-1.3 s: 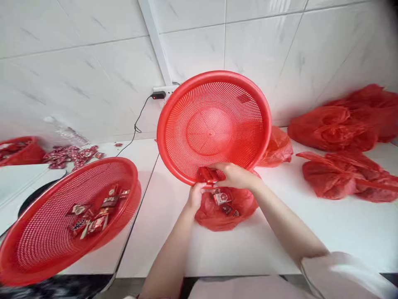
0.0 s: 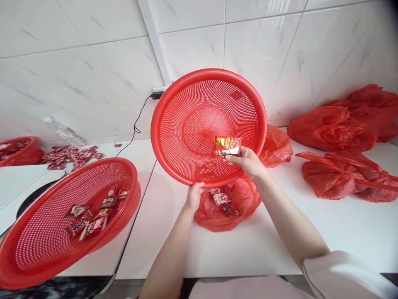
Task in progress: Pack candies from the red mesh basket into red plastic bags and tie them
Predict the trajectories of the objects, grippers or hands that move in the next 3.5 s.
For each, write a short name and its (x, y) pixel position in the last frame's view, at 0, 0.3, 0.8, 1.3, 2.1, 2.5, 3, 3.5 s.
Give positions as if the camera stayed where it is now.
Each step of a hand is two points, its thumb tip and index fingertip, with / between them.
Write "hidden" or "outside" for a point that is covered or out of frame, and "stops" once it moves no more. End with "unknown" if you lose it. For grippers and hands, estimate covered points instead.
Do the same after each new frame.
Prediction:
red mesh basket: (209, 129) (209, 128) (209, 129) (208, 129) (199, 128) (212, 126) (199, 127) (184, 125)
red, yellow and white snack packet: (226, 146) (230, 139) (234, 141) (230, 187) (223, 191) hidden hidden hidden
red candy packet: (207, 169) (207, 169) (207, 169) (207, 169) (207, 169) (208, 172) (214, 178) (215, 183)
left hand: (204, 182)/(209, 180) (204, 182)/(209, 180) (204, 182)/(209, 180) (204, 181)/(210, 180) (203, 181)/(208, 178) (207, 184)/(211, 182) (203, 180)/(210, 179) (193, 176)/(199, 173)
right hand: (225, 158)/(226, 152) (231, 149)/(227, 146) (234, 146)/(232, 146) (229, 179)/(229, 183) (226, 183)/(222, 188) (210, 184)/(210, 177) (219, 176)/(212, 179) (223, 167)/(227, 171)

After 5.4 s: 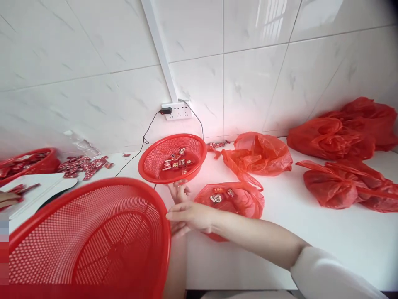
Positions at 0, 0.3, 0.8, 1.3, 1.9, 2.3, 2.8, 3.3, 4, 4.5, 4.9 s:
red mesh basket: (93, 245) (84, 249) (77, 234) (90, 217) stops
red plastic bag: (230, 206) (230, 206) (230, 206) (226, 213) (222, 199) (224, 180) (223, 196) (228, 202) (212, 197) (221, 210) (220, 195)
left hand: (184, 178)/(183, 174) (187, 184)/(182, 183) (188, 185)/(184, 183) (204, 203)/(197, 201) (179, 188)/(179, 194) (180, 157)/(188, 159) (200, 170)/(206, 146) unknown
right hand: (164, 215)/(166, 222) (145, 224)/(149, 232) (132, 224)/(134, 225) (210, 206)/(203, 191) (266, 153)/(262, 148) (266, 152)/(266, 141) (242, 167)/(236, 147) (237, 186)/(222, 182) (248, 183)/(238, 187) (231, 196)/(228, 182) (222, 190)/(212, 172)

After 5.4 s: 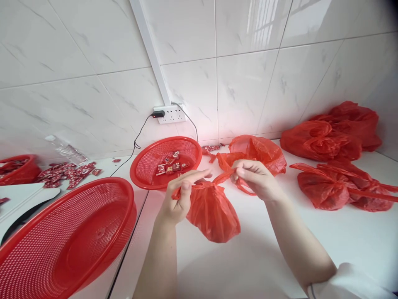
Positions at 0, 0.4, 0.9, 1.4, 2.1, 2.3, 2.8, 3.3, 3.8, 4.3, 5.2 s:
red plastic bag: (213, 212) (218, 193) (210, 214) (217, 209) (340, 152) (367, 176) (382, 183) stops
red plastic bag: (231, 161) (231, 161) (231, 161) (231, 161) (231, 161) (231, 161) (231, 161) (233, 161) (217, 171) (226, 196) (228, 208)
left hand: (190, 182)/(210, 172) (177, 176)/(192, 176) (174, 179)/(176, 195) (186, 188)/(172, 200) (192, 189)/(192, 184) (195, 189)/(195, 183) (199, 191)/(197, 182) (215, 193)/(216, 187) (220, 183)/(220, 167) (201, 178)/(186, 162) (232, 229)/(239, 237)
right hand: (235, 172)/(238, 182) (259, 153)/(272, 166) (252, 169)/(263, 180) (214, 194)/(213, 179) (354, 157)/(354, 159) (356, 175)/(362, 174) (250, 166)/(251, 173) (246, 156)/(237, 150) (234, 187)/(227, 186) (253, 176)/(251, 180) unknown

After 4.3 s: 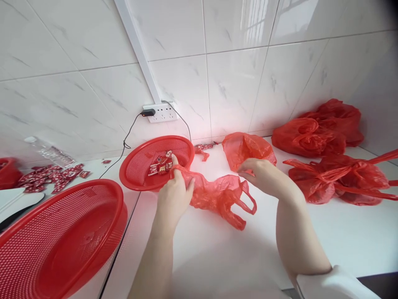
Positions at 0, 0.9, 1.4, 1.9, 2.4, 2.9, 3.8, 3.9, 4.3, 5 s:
red mesh basket: (156, 163) (156, 163) (156, 163) (156, 163) (156, 163) (157, 163) (172, 151) (173, 150) (186, 149) (178, 150)
red plastic bag: (215, 195) (215, 202) (209, 211) (213, 214) (207, 207) stops
red and white candy with black lettering: hidden hidden hidden hidden hidden hidden (183, 176) (183, 176) (183, 176) (211, 181)
left hand: (192, 178)/(176, 162) (222, 228)/(229, 235) (198, 203)/(194, 208) unknown

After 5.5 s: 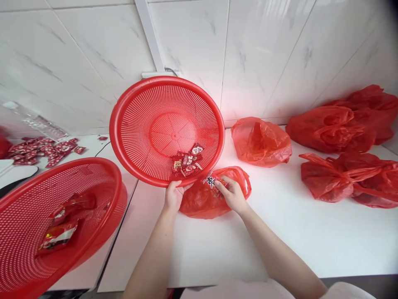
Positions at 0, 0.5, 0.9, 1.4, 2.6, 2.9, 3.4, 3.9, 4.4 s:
red mesh basket: (167, 131) (169, 131) (169, 131) (165, 130) (179, 129) (172, 128) (173, 129) (182, 125) (227, 133)
red and white candy with black lettering: (211, 181) (215, 183) (217, 176) (208, 190) stops
red and white candy packet: hidden (192, 169) (192, 169) (192, 169) (222, 182) (228, 174) (217, 182) hidden hidden
left hand: (181, 179)/(185, 172) (182, 180)/(185, 172) (182, 180)/(186, 172) (182, 180)/(184, 172) (190, 182)/(195, 173) (187, 181)/(190, 176) (189, 182)/(192, 176) (199, 187)/(202, 179) (210, 195)/(210, 189)
right hand: (215, 181)/(216, 188) (219, 180)/(221, 189) (217, 182)/(217, 174) (216, 184)/(214, 179) (221, 178)/(216, 183) (232, 170)/(222, 173) (221, 179)/(217, 179) (216, 188)/(214, 188) (224, 176)/(225, 176)

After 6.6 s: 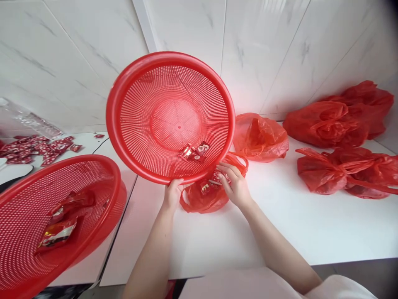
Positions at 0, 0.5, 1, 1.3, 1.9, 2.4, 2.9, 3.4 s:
red mesh basket: (170, 119) (209, 129) (178, 124) (206, 128) (177, 124) (176, 121) (210, 130) hidden
red candy with white face print: (203, 148) (203, 148) (203, 148) (203, 148) (203, 148) (203, 148) (209, 169) (215, 173)
shiny red candy packet: (188, 151) (188, 151) (188, 151) (188, 151) (218, 178) (221, 176) hidden hidden
left hand: (184, 178)/(187, 171) (197, 184)/(202, 177) (184, 179)/(187, 171) (192, 184)/(197, 178) (183, 178)/(187, 170) (185, 179)/(189, 171) (200, 185)/(204, 175) unknown
right hand: (221, 176)/(216, 167) (211, 188)/(208, 175) (227, 170)/(224, 164) (221, 175)/(221, 162) (217, 179)/(213, 174) (229, 175)/(220, 165) (209, 194)/(210, 170) (210, 189)/(210, 171)

